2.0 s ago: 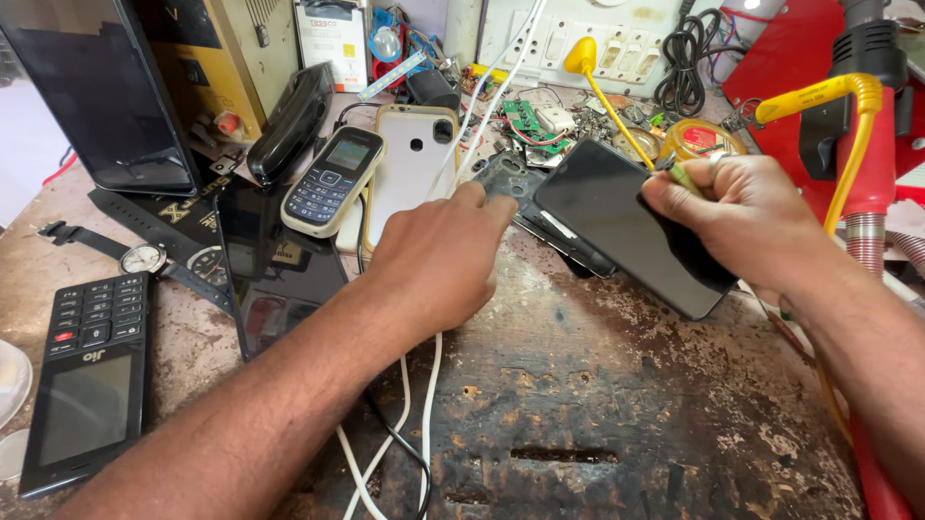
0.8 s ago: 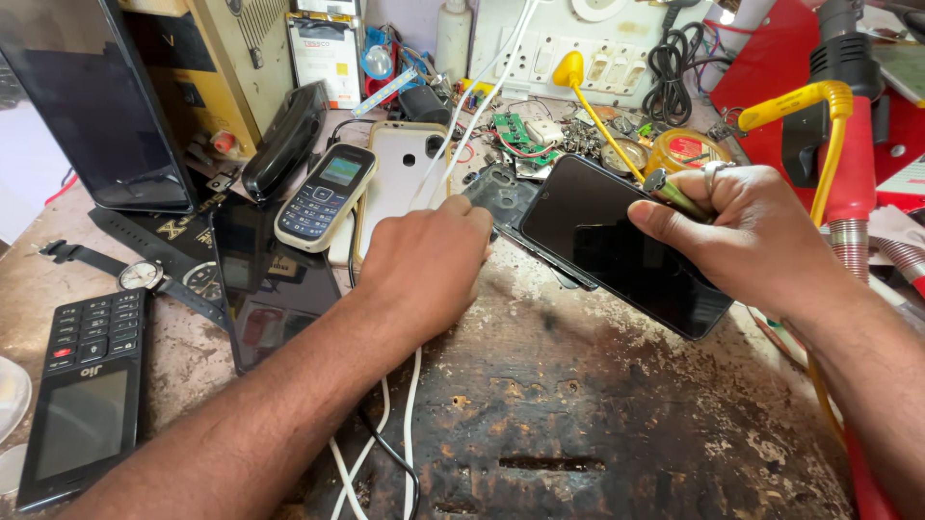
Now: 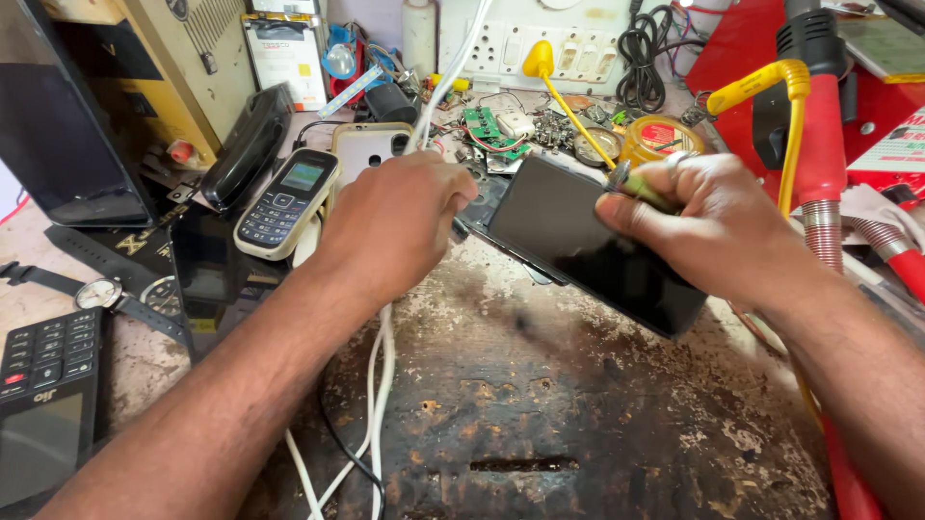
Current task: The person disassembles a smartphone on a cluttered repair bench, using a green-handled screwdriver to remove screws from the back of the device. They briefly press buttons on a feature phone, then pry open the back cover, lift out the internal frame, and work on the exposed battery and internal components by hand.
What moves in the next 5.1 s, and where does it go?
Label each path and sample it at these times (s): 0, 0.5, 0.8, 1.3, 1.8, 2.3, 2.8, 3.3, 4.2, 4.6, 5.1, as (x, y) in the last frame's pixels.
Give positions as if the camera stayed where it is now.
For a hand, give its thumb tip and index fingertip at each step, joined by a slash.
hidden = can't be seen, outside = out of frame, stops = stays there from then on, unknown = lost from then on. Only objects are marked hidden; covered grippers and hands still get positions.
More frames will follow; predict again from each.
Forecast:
dark smartphone with open back: (596, 246) (600, 229) (558, 279) (553, 343) (558, 344) (568, 343) (570, 339) (579, 346) (566, 341) (569, 339) (561, 339)
green-handled screwdriver: (645, 191) (655, 177) (605, 256) (576, 379) (580, 346) (594, 319) (603, 305) (593, 321) (591, 309) (579, 264) (586, 262)
left hand: (450, 201)/(465, 197) (439, 236)/(457, 214) (441, 221)/(436, 213) (448, 280)/(451, 281) (469, 298)/(495, 261) (453, 309)/(466, 307) (459, 311)/(459, 311) (523, 320)/(492, 249) (518, 305)/(478, 282) (524, 296)/(484, 285) (492, 313)/(494, 262)
right hand: (612, 211)/(620, 234) (615, 198)/(637, 220) (598, 299)/(604, 261) (564, 405)/(548, 341) (544, 410)/(555, 325) (557, 390)/(585, 313) (576, 384)/(586, 287) (596, 424)/(580, 306) (578, 373)/(562, 295) (564, 282)/(571, 254) (560, 303)/(587, 280)

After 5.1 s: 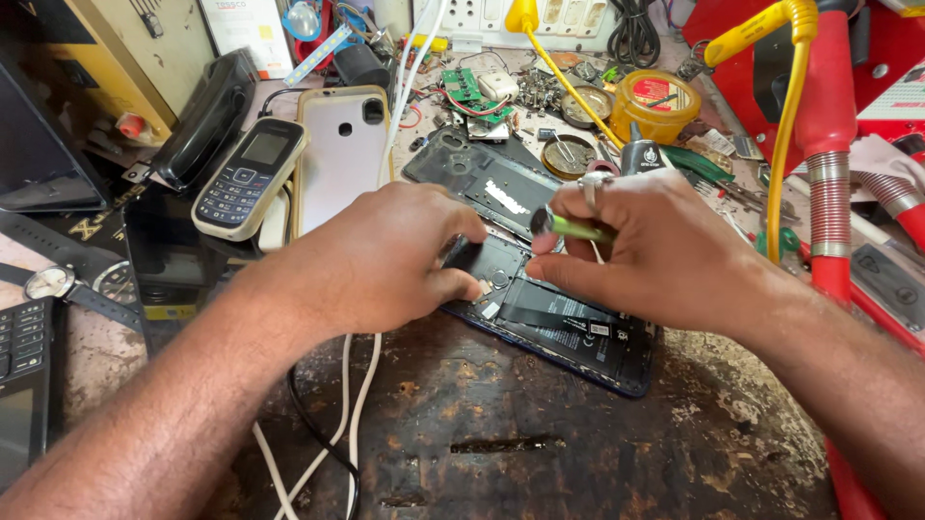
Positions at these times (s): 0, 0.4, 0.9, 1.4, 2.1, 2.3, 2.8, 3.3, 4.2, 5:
green-handled screwdriver: (578, 230) (570, 267) (565, 270) (566, 269) (561, 274) (560, 274) (562, 273) (588, 254) (570, 265) (567, 266)
left hand: (478, 287)/(480, 233) (506, 295)/(466, 252) (486, 298)/(456, 249) (499, 329)/(475, 215) (466, 319)/(503, 173) (463, 324)/(514, 174) (432, 294)/(480, 186) (452, 328)/(483, 237) (490, 328)/(509, 232) (472, 345)/(539, 197)
right hand: (551, 275)/(580, 249) (564, 391)/(562, 268) (550, 375)/(561, 251) (551, 376)/(566, 261) (541, 378)/(568, 275) (544, 380)/(576, 284) (543, 377)/(561, 261) (570, 364)/(581, 245) (552, 373)/(563, 250) (548, 373)/(589, 276)

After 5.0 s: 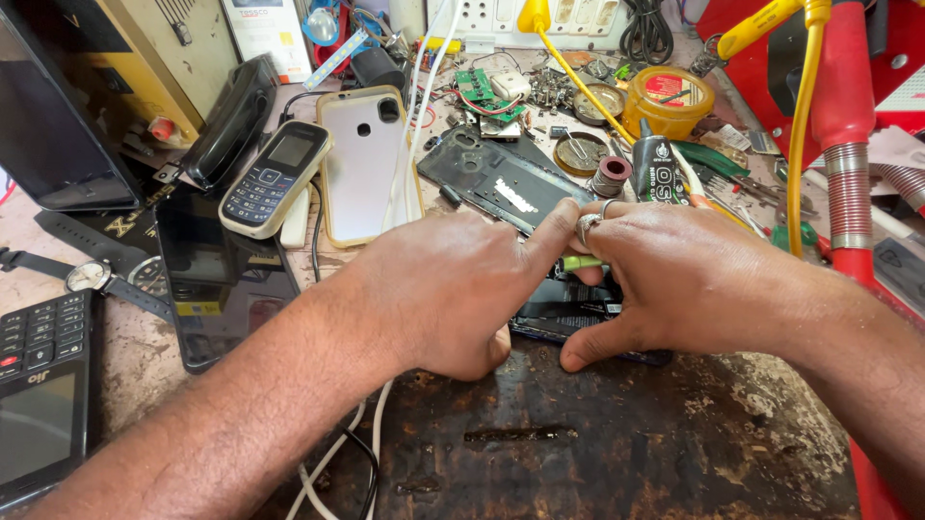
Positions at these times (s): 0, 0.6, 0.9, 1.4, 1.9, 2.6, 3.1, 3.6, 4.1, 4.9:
dark smartphone with open back: (569, 303) (569, 298) (568, 290) (515, 295) (508, 280) (508, 279) (512, 282) (512, 281) (514, 280) (557, 257)
green-handled screwdriver: (581, 261) (585, 265) (577, 268) (534, 326) (533, 339) (525, 341) (517, 348) stops
left hand: (487, 340)/(553, 193) (478, 342)/(563, 179) (481, 328)/(559, 157) (476, 329)/(564, 158) (460, 325)/(513, 230) (449, 328)/(501, 246) (464, 321)/(503, 252) (464, 322)/(505, 252) (465, 317)/(497, 253) (464, 329)/(533, 209)
right hand: (562, 367)/(604, 272) (567, 359)/(565, 255) (556, 345)/(542, 247) (536, 330)/(522, 284) (549, 315)/(544, 295) (550, 308)/(530, 293) (545, 321)/(528, 307) (535, 327)/(531, 309) (548, 323)/(522, 305) (538, 320)/(528, 311)

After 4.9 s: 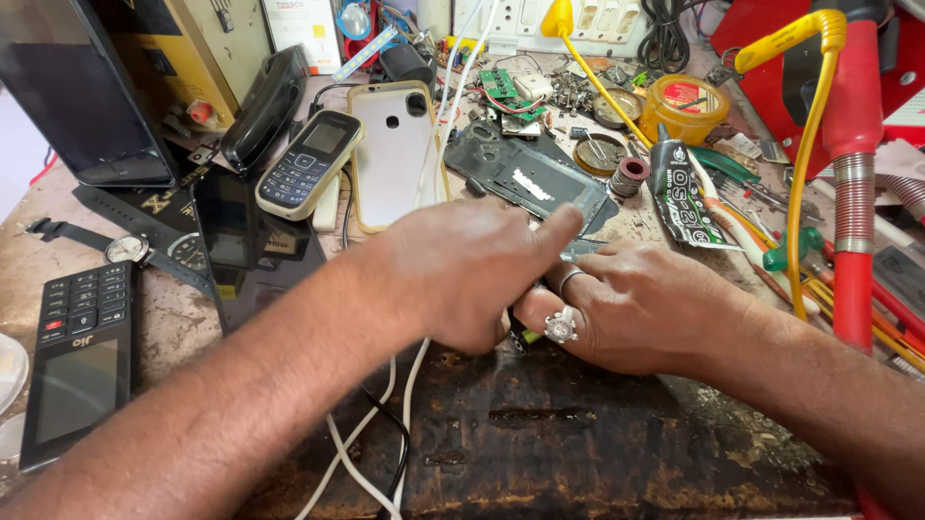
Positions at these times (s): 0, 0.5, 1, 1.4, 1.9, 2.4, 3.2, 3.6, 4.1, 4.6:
dark smartphone with open back: (575, 251) (525, 289) (580, 286) (577, 288) (579, 288) (578, 276) (584, 285) (582, 286) (581, 296) (584, 307)
green-handled screwdriver: (532, 335) (555, 310) (598, 252) (591, 250) (584, 236) (586, 216) (585, 215) (586, 214) (587, 233) (611, 244)
left hand: (485, 317)/(555, 205) (476, 323)/(554, 186) (484, 318)/(539, 179) (473, 315)/(529, 182) (536, 272)/(494, 179) (535, 247)/(502, 105) (545, 277)/(535, 133) (532, 262)/(528, 144) (524, 254)/(560, 174) (497, 213)/(516, 195)
right hand: (554, 312)/(544, 303) (565, 309)/(568, 280) (580, 351)/(575, 225) (568, 366)/(568, 228) (560, 353)/(583, 218) (540, 331)/(594, 206) (539, 326)/(602, 199) (543, 329)/(600, 199) (532, 328)/(604, 263) (565, 344)/(601, 229)

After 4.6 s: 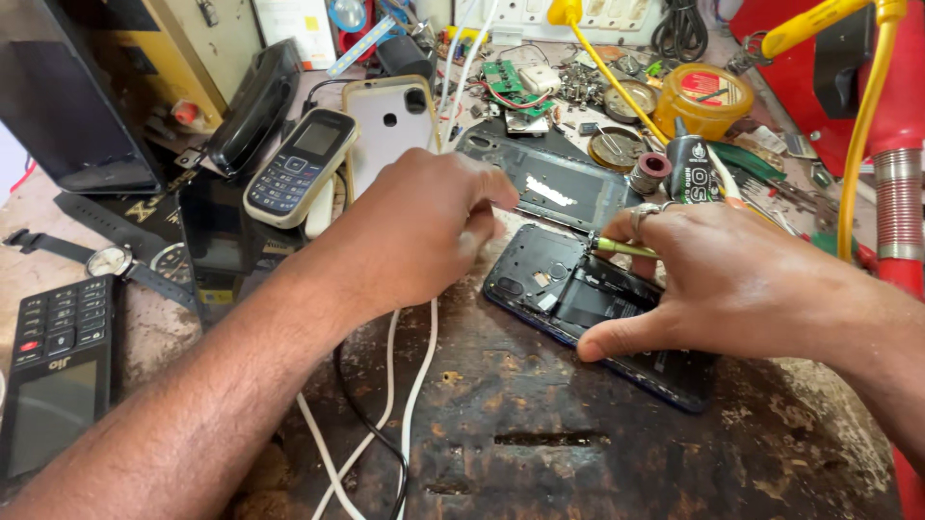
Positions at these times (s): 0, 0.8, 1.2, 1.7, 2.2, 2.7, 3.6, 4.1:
green-handled screwdriver: (624, 248) (586, 250) (584, 252) (582, 253) (584, 252) (584, 253) (585, 252) (578, 256)
left hand: (501, 217)/(522, 197) (475, 267)/(498, 267) (464, 295)/(482, 284) (478, 305)/(477, 283) (478, 287)/(474, 283) (471, 293)/(476, 289) (475, 234)/(465, 243) (520, 185)/(527, 176)
right hand: (576, 356)/(613, 230) (539, 325)/(569, 222) (543, 333)/(571, 227) (540, 332)/(564, 232) (539, 337)/(563, 224) (541, 337)/(564, 225) (534, 336)/(554, 223) (544, 332)/(554, 231)

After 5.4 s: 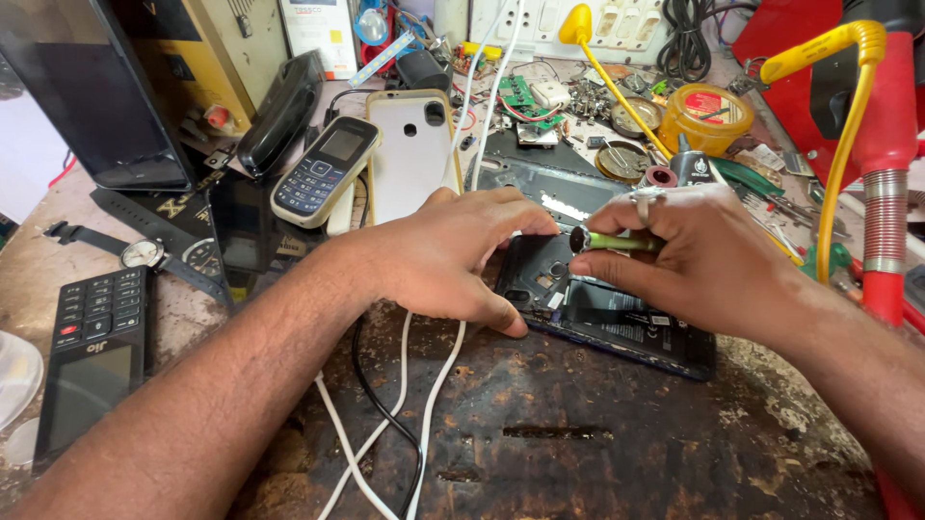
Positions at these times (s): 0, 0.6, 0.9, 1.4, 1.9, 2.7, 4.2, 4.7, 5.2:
dark smartphone with open back: (604, 306) (600, 306) (599, 306) (565, 284) (562, 276) (561, 276) (605, 297) stops
green-handled screwdriver: (619, 243) (591, 261) (589, 260) (587, 308) (598, 305) (580, 337) (625, 267) (623, 268) (622, 230)
left hand: (515, 336)/(550, 231) (514, 336)/(552, 224) (514, 337)/(552, 231) (527, 332)/(546, 226) (537, 332)/(550, 225) (533, 335)/(549, 227) (535, 332)/(572, 208) (525, 322)/(558, 213) (527, 319)/(565, 192)
right hand: (577, 274)/(597, 244) (579, 282)/(635, 286) (572, 281)/(597, 279) (582, 323)/(595, 294) (585, 311)/(593, 288) (579, 316)/(585, 292) (598, 361)/(596, 244) (594, 363)/(601, 244) (609, 238)/(597, 219)

